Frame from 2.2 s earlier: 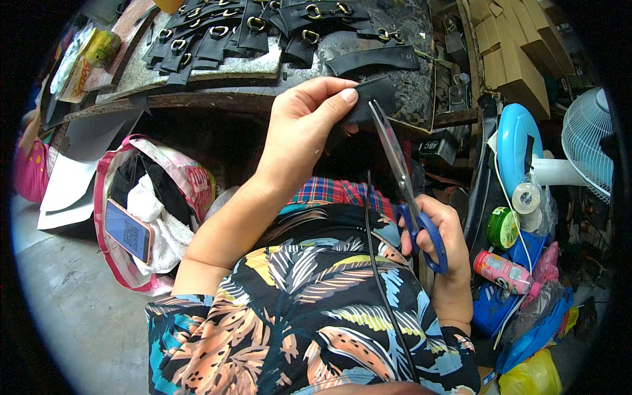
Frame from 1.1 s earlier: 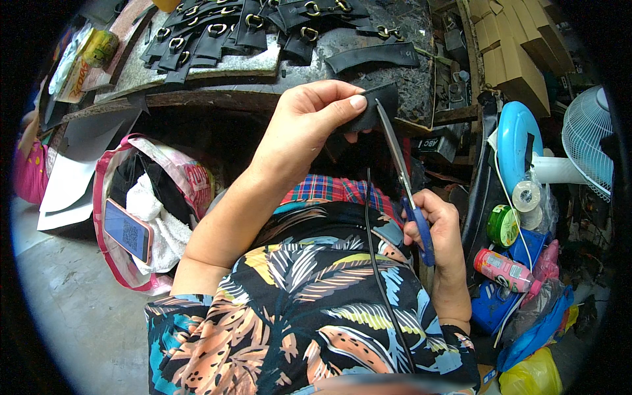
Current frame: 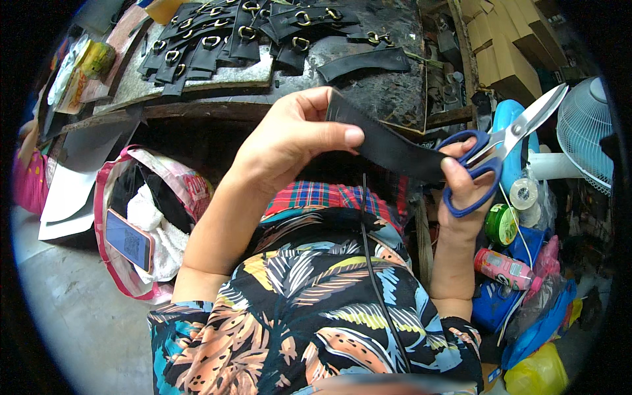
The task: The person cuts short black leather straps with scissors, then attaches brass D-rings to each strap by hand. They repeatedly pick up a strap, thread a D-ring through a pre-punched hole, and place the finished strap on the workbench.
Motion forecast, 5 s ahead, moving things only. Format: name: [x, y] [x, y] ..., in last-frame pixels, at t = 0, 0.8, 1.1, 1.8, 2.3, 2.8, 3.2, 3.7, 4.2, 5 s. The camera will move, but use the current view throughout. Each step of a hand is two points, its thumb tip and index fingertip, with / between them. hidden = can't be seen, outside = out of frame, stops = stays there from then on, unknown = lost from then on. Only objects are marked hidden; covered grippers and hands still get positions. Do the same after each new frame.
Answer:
blue-handled scissors: [513, 132] [401, 183] [404, 182] [399, 183] [440, 126] [433, 98] [401, 13] [387, 8] [387, 8] [380, 10]
curved black leather strap: [387, 146] [355, 117] [345, 132] [340, 140] [370, 134] [352, 123] [348, 116] [376, 100] [378, 77] [371, 81]
left hand: [360, 140]/[352, 119] [350, 114]/[353, 100] [353, 114]/[355, 107] [354, 114]/[358, 111] [365, 121]/[360, 108] [345, 119]/[345, 110] [335, 123]/[338, 105] [362, 112]/[375, 88] [342, 109]/[352, 83] [315, 75]/[322, 52]
right hand: [444, 164]/[466, 138] [401, 227]/[406, 212] [405, 231]/[408, 217] [394, 222]/[407, 213] [410, 186]/[419, 161] [422, 136]/[423, 125] [411, 34]/[426, 30] [385, 107]/[381, 93] [406, 79]/[414, 68] [408, 40]/[413, 29]

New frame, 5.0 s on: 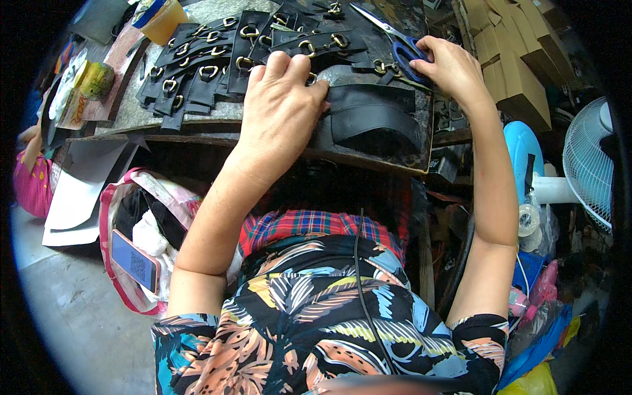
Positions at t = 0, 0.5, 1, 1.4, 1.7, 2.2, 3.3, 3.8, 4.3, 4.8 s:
blue-handled scissors: [387, 30] [473, 30] [399, 171] [397, 170] [399, 170] [513, 94] [491, 96] [412, 42] [403, 47] [403, 47]
curved black leather strap: [369, 96] [356, 73] [374, 76] [378, 90] [375, 88] [405, 115] [385, 161] [371, 86] stops
linked brass D-rings with black leather tabs: [386, 67] [386, 67] [386, 67] [386, 67] [386, 67] [386, 67] [386, 67] [386, 67] [386, 67] [414, 56]
left hand: [318, 105]/[325, 81] [333, 71]/[331, 55] [343, 78]/[340, 64] [343, 84]/[345, 76] [331, 80]/[340, 76] [332, 104]/[338, 98] [350, 162]/[351, 146] [347, 91]/[340, 75] [352, 63]/[356, 52] [404, 64]/[403, 42]
right hand: [415, 62]/[421, 50] [460, 87]/[454, 73] [423, 230]/[400, 208] [426, 222]/[400, 211] [443, 223]/[403, 216] [456, 138]/[467, 116] [432, 141]/[443, 122] [416, 66]/[435, 67] [393, 64]/[398, 58] [424, 37]/[408, 34]

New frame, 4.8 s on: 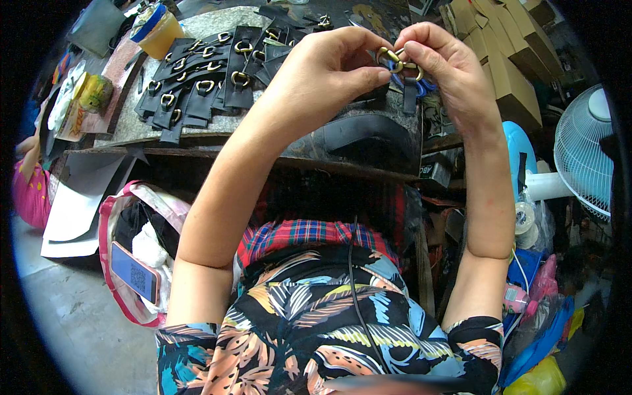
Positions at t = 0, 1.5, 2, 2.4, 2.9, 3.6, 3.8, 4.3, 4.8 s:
curved black leather strap: [367, 97] [367, 97] [346, 98] [374, 99] stops
linked brass D-rings with black leather tabs: [399, 65] [369, 135] [368, 128] [368, 128] [367, 128] [371, 132] [371, 132] [352, 149] [361, 150]
left hand: [391, 74]/[389, 52] [321, 144]/[319, 134] [309, 116]/[312, 107] [323, 109]/[333, 101] [324, 121]/[330, 112] [325, 137]/[322, 128] [323, 138]/[322, 129] [346, 159]/[343, 146] [346, 150]/[347, 153]
right hand: [409, 46]/[394, 44] [403, 145]/[403, 129] [404, 109]/[406, 91] [407, 93]/[404, 79] [408, 141]/[413, 131] [411, 147]/[415, 137] [411, 147]/[415, 136] [366, 154]/[364, 131] [371, 156]/[375, 151]

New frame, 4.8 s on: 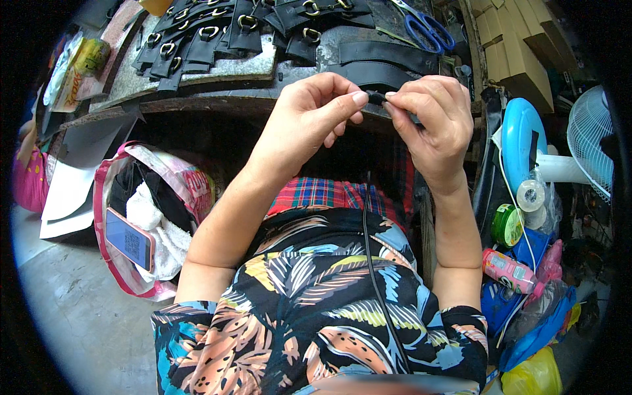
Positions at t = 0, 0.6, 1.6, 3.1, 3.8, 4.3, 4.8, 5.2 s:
blue-handled scissors: [405, 8] [405, 8] [447, 29] [462, 102] [478, 98] [483, 94] [449, 84] [458, 83]
linked brass D-rings with black leather tabs: [376, 99] [390, 105] [364, 104] [392, 122] [393, 158] [381, 150] [385, 153] [385, 144]
left hand: [361, 95]/[361, 101] [374, 98]/[380, 106] [364, 83]/[365, 88] [384, 99]/[376, 67] [387, 145]/[403, 130] [347, 145]/[364, 125] [384, 153]/[386, 137] [382, 156]/[384, 138]
right hand: [387, 105]/[392, 99] [380, 108]/[394, 99] [445, 80]/[444, 66] [413, 165]/[427, 134] [420, 156]/[419, 126] [416, 158]/[424, 122] [400, 157]/[413, 122] [399, 149]/[419, 115]

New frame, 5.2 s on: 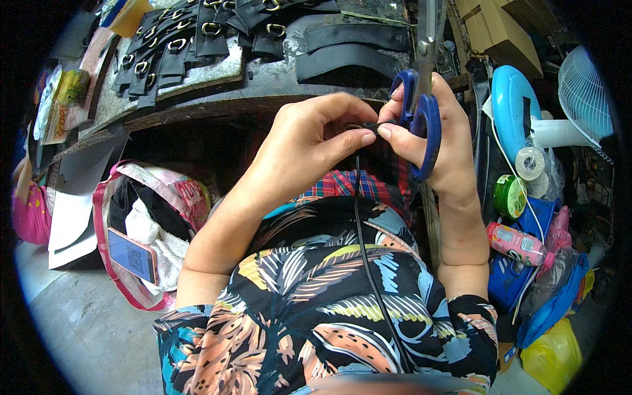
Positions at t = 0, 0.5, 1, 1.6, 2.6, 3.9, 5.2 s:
blue-handled scissors: [426, 49] [401, 109] [435, 46] [431, 53] [412, 57] [436, 54] [471, 67]
linked brass D-rings with black leather tabs: [365, 126] [343, 96] [343, 126] [372, 118] [367, 124] [346, 125] [352, 122]
left hand: [364, 138]/[363, 120] [342, 109]/[345, 99] [351, 134]/[358, 128] [360, 123]/[359, 134] [364, 123]/[356, 139] [368, 128]/[360, 105] [370, 115]/[364, 108]
right hand: [378, 128]/[395, 91] [402, 173]/[404, 148] [385, 127]/[395, 94] [382, 131]/[393, 98] [367, 137]/[377, 102] [377, 127]/[388, 96] [379, 123]/[398, 90]

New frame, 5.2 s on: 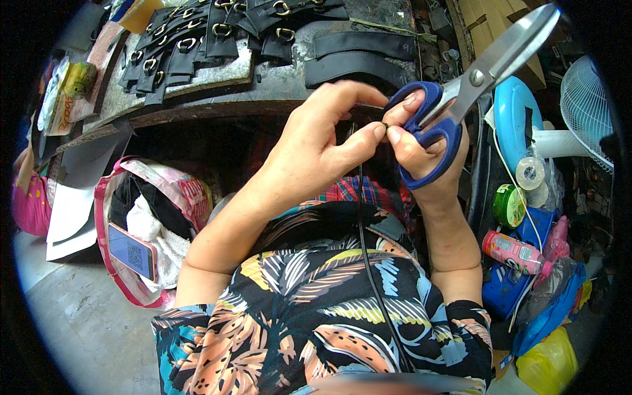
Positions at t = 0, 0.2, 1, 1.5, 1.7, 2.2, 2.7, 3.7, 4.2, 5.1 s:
blue-handled scissors: [475, 79] [469, 79] [392, 140] [399, 143] [422, 71] outside outside stops
linked brass D-rings with black leather tabs: [357, 128] [375, 119] [325, 89] [317, 111] [325, 114] [321, 122] [361, 70] [368, 38] [381, 17] [371, 81]
left hand: [375, 122]/[370, 115] [375, 128]/[369, 124] [331, 83]/[330, 79] [336, 82]/[337, 84] [339, 88]/[337, 88] [314, 88]/[315, 69] [325, 61]/[324, 49] [337, 11]/outside [332, 12]/outside [323, 90]/[338, 73]
right hand: [384, 130]/[403, 99] [381, 126]/[404, 98] [388, 186]/[408, 160] [396, 186]/[416, 162] [422, 113]/[428, 109] [385, 3]/outside [395, 83]/[389, 70] [384, 48]/[380, 33] [399, 37]/[394, 22] [408, 95]/[403, 86]

